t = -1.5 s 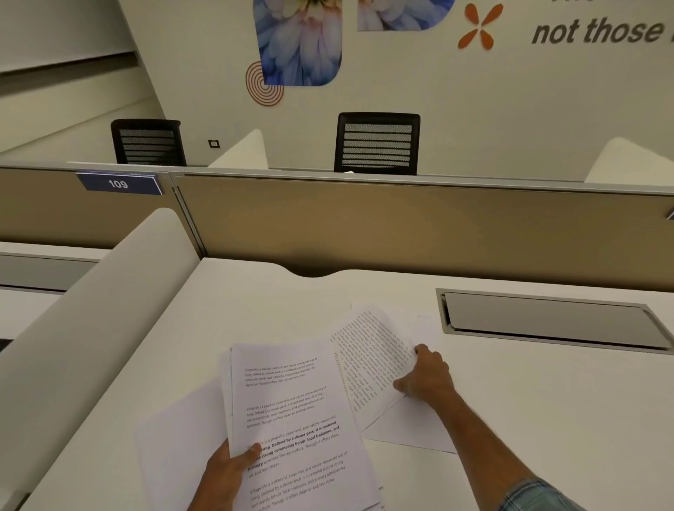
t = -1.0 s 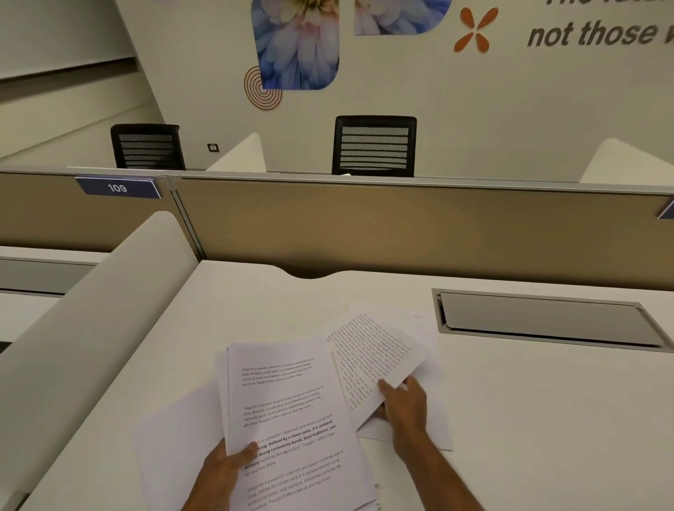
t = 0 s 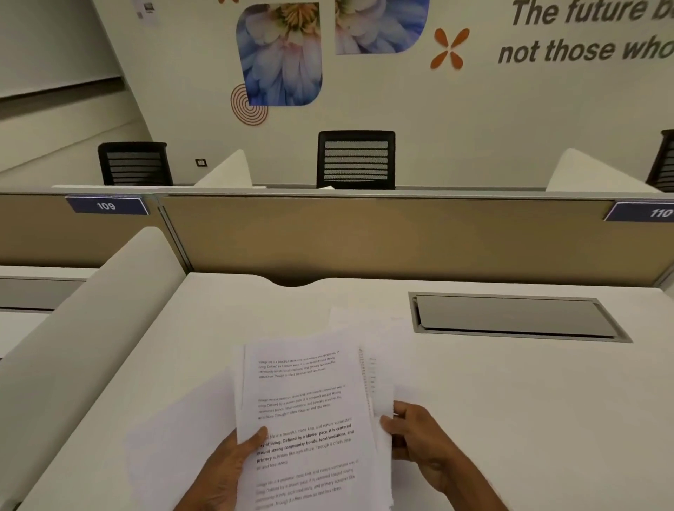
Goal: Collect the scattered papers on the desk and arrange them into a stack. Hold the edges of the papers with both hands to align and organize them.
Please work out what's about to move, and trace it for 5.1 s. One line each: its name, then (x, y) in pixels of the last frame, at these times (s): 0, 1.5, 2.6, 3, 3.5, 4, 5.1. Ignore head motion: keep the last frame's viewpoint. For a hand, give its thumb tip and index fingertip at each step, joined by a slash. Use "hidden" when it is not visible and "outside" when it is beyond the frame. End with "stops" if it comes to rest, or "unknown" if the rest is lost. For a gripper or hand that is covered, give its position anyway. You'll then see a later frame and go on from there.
stack of printed papers: (311, 427) (309, 418) (259, 479) (192, 483) (137, 466) (132, 485) (333, 451)
blank white paper sheet: (384, 348) (404, 388) hidden hidden hidden hidden hidden
blank white paper sheet: (181, 443) (181, 443) (181, 443) (200, 442) (224, 440) (249, 439) hidden
left hand: (269, 430)/(270, 417) (273, 438)/(281, 425) (218, 485)/(228, 466) outside/(165, 481) (98, 492)/(111, 466) outside/(108, 488) (296, 467)/(294, 437)
right hand: (380, 420)/(366, 411) (445, 447)/(434, 421) (290, 480)/(289, 465) (279, 440)/(282, 459) outside/(262, 467) (261, 484)/(262, 491) (421, 454)/(407, 455)

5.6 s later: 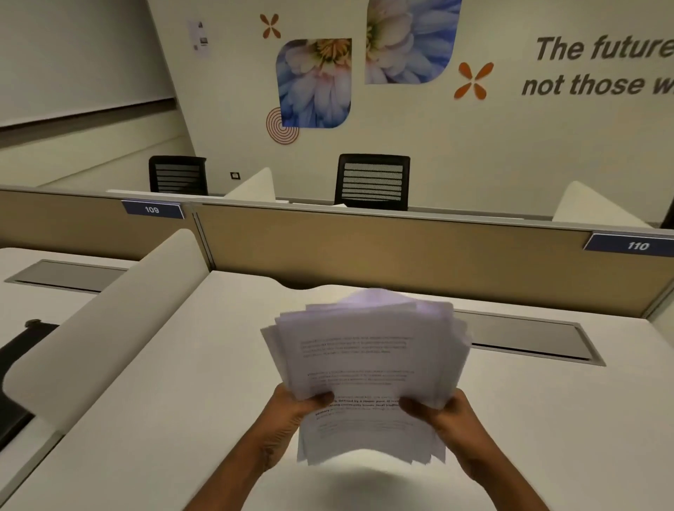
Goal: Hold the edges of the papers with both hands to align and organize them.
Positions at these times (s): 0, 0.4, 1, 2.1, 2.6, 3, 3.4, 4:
stack of printed papers: (366, 379) (370, 406) (375, 427) (404, 431) (404, 405) (403, 403) (415, 426) (417, 431)
left hand: (337, 403)/(333, 375) (346, 415)/(339, 389) (345, 417)/(343, 388) (374, 417)/(377, 418) (374, 418)/(370, 397) (342, 416)/(340, 397) (355, 423)/(349, 401) (355, 423)/(350, 398)
right hand: (400, 405)/(401, 385) (393, 422)/(403, 401) (399, 421)/(404, 414) (436, 454)/(439, 464) (453, 445)/(455, 415) (469, 425)/(469, 409) (471, 445)/(475, 427) (471, 444)/(474, 427)

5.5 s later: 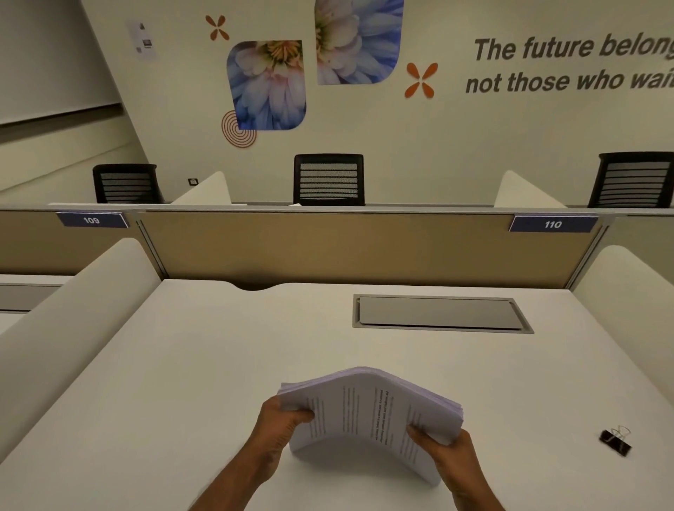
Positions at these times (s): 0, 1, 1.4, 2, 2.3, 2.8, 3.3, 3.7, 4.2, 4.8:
stack of printed papers: (366, 413) (371, 419) (377, 419) (364, 389) (341, 370) (357, 397) (356, 397) (355, 390) (361, 388) (371, 408)
left hand: (312, 421)/(310, 393) (317, 430)/(317, 403) (317, 407)/(319, 399) (336, 413)/(332, 389) (314, 384)/(316, 366) (333, 394)/(336, 383) (325, 398)/(324, 381) (324, 394)/(325, 377) (327, 376)/(333, 373) (337, 357)/(346, 360)
right hand: (406, 431)/(414, 414) (410, 438)/(419, 417) (426, 426)/(426, 419) (389, 438)/(401, 415) (416, 408)/(410, 396) (383, 412)/(382, 393) (378, 407)/(378, 386) (377, 393)/(378, 376) (383, 389)/(379, 383) (401, 448)/(392, 410)

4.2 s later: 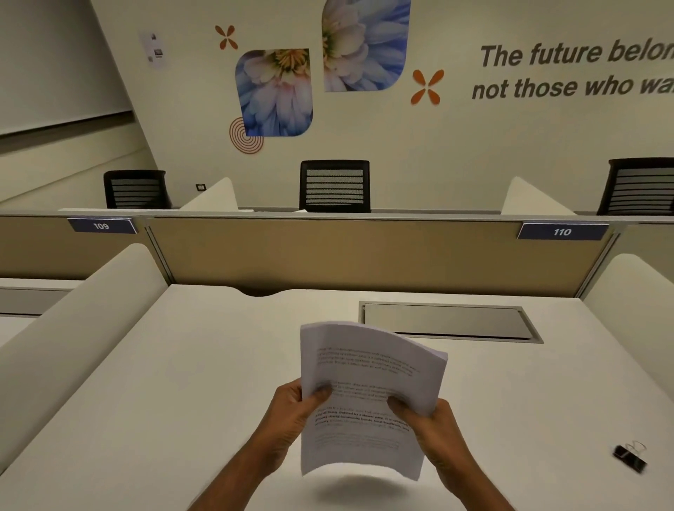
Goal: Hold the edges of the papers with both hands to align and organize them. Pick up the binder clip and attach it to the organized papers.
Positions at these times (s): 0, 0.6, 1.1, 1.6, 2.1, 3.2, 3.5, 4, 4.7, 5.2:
stack of printed papers: (366, 398) (376, 419) (358, 426) (374, 432) (388, 429) (413, 409) (418, 412) (420, 418) (387, 445) (373, 462)
black binder clip: (630, 457) (630, 457) (630, 457) (630, 457) (630, 457) (627, 454) (621, 452) (525, 402) (457, 365) (439, 359)
left hand: (332, 386)/(338, 383) (343, 367)/(352, 370) (357, 374)/(364, 378) (376, 377)/(377, 382) (399, 377)/(401, 379) (435, 365)/(434, 374) (437, 367)/(439, 377) (441, 375)/(441, 382) (419, 394)/(420, 398) (404, 400)/(414, 381)
right hand: (389, 400)/(385, 393) (407, 462)/(398, 421) (420, 351)/(415, 353) (424, 350)/(421, 335) (448, 354)/(438, 358) (630, 451)/(635, 450) (628, 443)/(622, 445) (533, 394)/(526, 400) (461, 348)/(452, 342) (438, 347)/(435, 327)

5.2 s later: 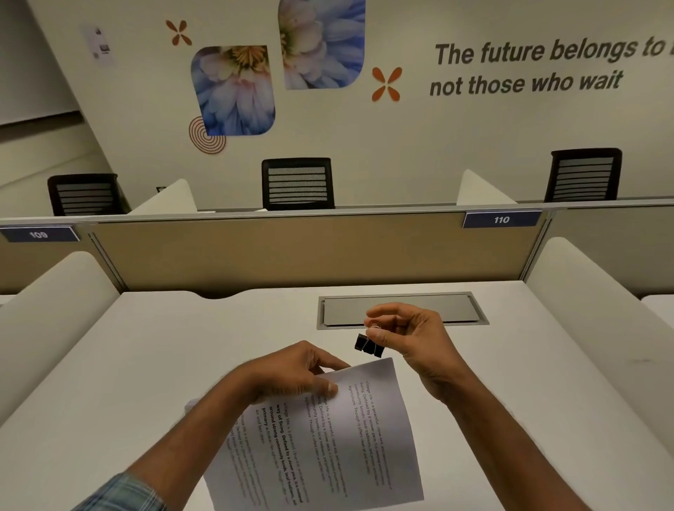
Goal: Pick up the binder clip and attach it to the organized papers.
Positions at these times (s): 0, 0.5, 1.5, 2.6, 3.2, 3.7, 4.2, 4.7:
stack of printed papers: (311, 448) (307, 452) (309, 455) (350, 420) (434, 401) (509, 402) (536, 412) (532, 414)
black binder clip: (370, 345) (366, 358) (371, 374) (366, 327) (398, 314) (454, 335) (480, 348) (480, 348)
left hand: (339, 386)/(353, 368) (339, 387)/(356, 360) (338, 394)/(353, 370) (345, 358)/(356, 338) (393, 354)/(393, 340) (466, 408)/(466, 393) (496, 416)/(500, 415) (492, 416)/(489, 417)
right hand: (369, 333)/(367, 315) (361, 346)/(356, 326) (365, 355)/(365, 345) (478, 348)/(430, 380) (467, 450)/(473, 437) (559, 414)/(553, 399) (580, 417)/(574, 405) (576, 421)/(585, 410)

